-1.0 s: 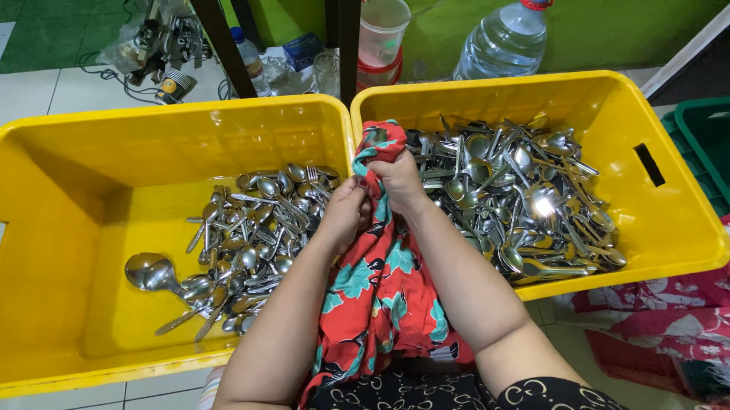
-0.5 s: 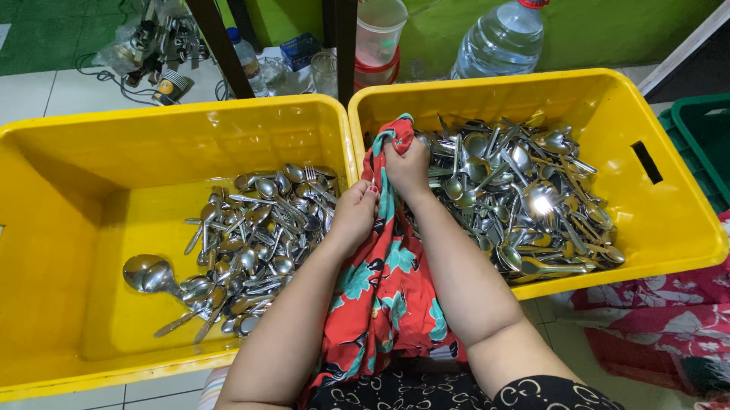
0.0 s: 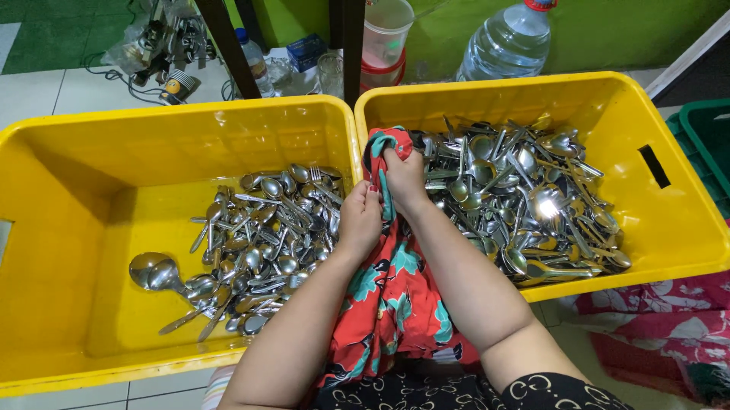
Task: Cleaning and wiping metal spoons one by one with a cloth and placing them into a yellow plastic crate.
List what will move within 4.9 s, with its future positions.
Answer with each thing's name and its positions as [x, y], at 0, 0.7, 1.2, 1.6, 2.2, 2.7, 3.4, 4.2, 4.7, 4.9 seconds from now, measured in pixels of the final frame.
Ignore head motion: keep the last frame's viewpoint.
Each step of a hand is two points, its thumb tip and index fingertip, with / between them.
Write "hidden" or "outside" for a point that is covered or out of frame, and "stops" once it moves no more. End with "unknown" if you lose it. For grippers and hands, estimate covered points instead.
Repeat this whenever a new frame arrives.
red floral cloth: [388, 282] [385, 285] [393, 273] [392, 276] [381, 280] [375, 287] [375, 290] [370, 293] stops
small bunch of metal spoons: hidden [363, 139] [451, 117] [437, 116] [384, 124] [338, 164] [336, 191] [297, 182] [286, 186] [282, 187]
left hand: [372, 188]/[382, 200] [361, 176]/[376, 186] [418, 215]/[397, 192] [406, 200]/[397, 213] [347, 161]/[350, 161] [333, 157]/[328, 161] [312, 151]/[314, 159] [265, 143]/[269, 154] [245, 146]/[250, 156] [241, 147]/[245, 157]
right hand: [387, 147]/[380, 154] [367, 161]/[367, 164] [447, 126]/[439, 129] [435, 132]/[428, 135] [385, 141]/[382, 152] [347, 183]/[346, 191] [339, 197]/[339, 204] [327, 220]/[328, 226] [327, 225]/[328, 232] [325, 227]/[327, 234]

